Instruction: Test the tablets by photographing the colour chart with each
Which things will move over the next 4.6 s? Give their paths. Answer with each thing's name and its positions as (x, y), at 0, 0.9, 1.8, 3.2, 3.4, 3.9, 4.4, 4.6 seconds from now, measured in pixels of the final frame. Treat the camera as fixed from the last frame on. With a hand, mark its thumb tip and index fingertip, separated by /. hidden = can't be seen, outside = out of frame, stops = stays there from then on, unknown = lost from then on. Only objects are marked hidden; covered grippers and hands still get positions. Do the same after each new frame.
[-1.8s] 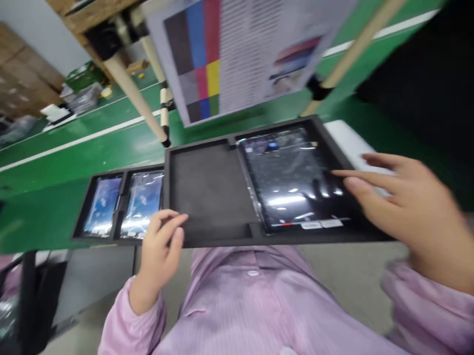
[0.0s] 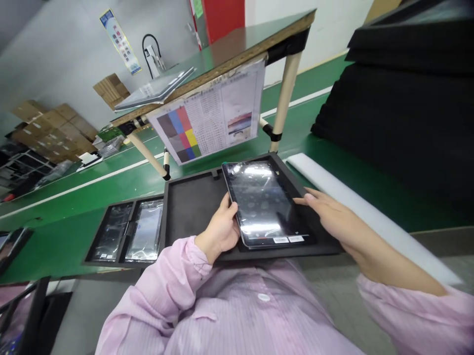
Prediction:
black tablet with side-by-side white labels: (265, 203) (218, 181) (220, 177) stops
left hand: (241, 200)/(237, 189) (213, 227)/(177, 202) (218, 224)/(175, 202) (216, 221)/(174, 202) (216, 221)/(174, 201) (217, 220)/(174, 201) (204, 216)/(177, 201) (214, 221)/(174, 203)
right hand: (308, 194)/(294, 196) (245, 185)/(232, 183) stops

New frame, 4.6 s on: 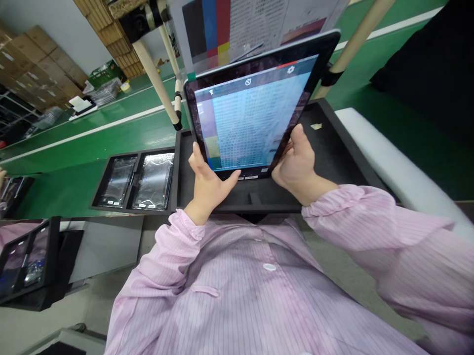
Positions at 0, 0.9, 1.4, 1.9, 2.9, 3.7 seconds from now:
black tablet with side-by-side white labels: (253, 117) (253, 116) (252, 115) (238, 116) (287, 144) (326, 116)
left hand: (239, 170)/(196, 144) (237, 173)/(221, 154) (238, 173)/(221, 156) (186, 146)/(185, 133) (214, 152)/(207, 135) (251, 130)/(236, 114)
right hand: (297, 123)/(272, 122) (298, 122)/(272, 120) (296, 123)/(272, 121) (304, 100)/(258, 121) (430, 79)/(400, 10) (381, 101)/outside

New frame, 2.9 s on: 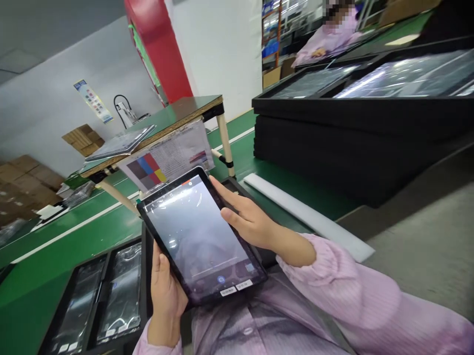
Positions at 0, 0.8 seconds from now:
black tablet with side-by-side white labels: (199, 235) (211, 212)
left hand: (161, 248)/(156, 232) (177, 229)/(170, 216)
right hand: (221, 208)/(208, 176) (224, 207)/(238, 161)

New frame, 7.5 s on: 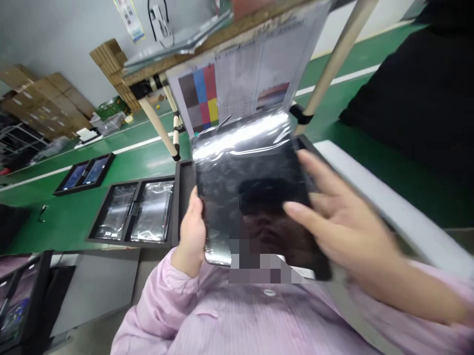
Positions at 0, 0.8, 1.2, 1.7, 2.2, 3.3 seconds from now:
black tablet with staggered white labels: (253, 192) (223, 182) (219, 179) (218, 181) (218, 180) (214, 175)
left hand: (198, 197)/(207, 183) (182, 193)/(185, 182) (182, 192)/(182, 181) (183, 192)/(184, 181) (183, 193)/(184, 184) (183, 188)/(180, 180)
right hand: (284, 199)/(289, 157) (245, 162)/(253, 127) (237, 166)/(250, 130) (227, 189)/(251, 135) (221, 193)/(252, 135) (237, 170)/(243, 140)

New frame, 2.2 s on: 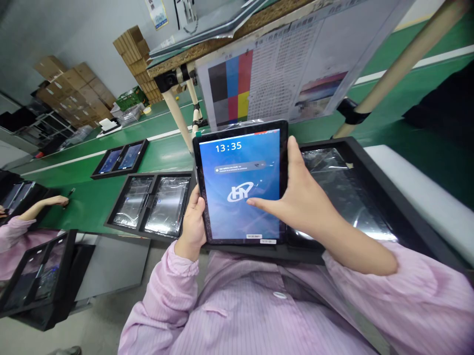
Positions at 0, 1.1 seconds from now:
right hand: (245, 200)/(288, 136) (267, 176)/(275, 141)

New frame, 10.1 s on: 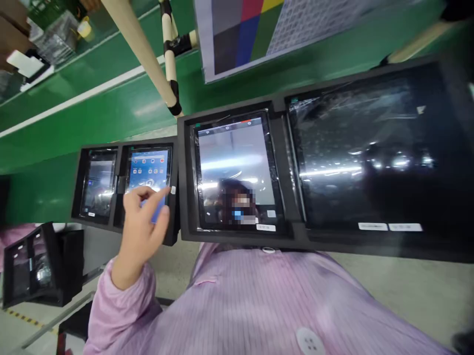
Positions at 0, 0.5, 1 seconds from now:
left hand: (162, 206)/(168, 188) (196, 230)/(202, 216) (198, 200)/(203, 182)

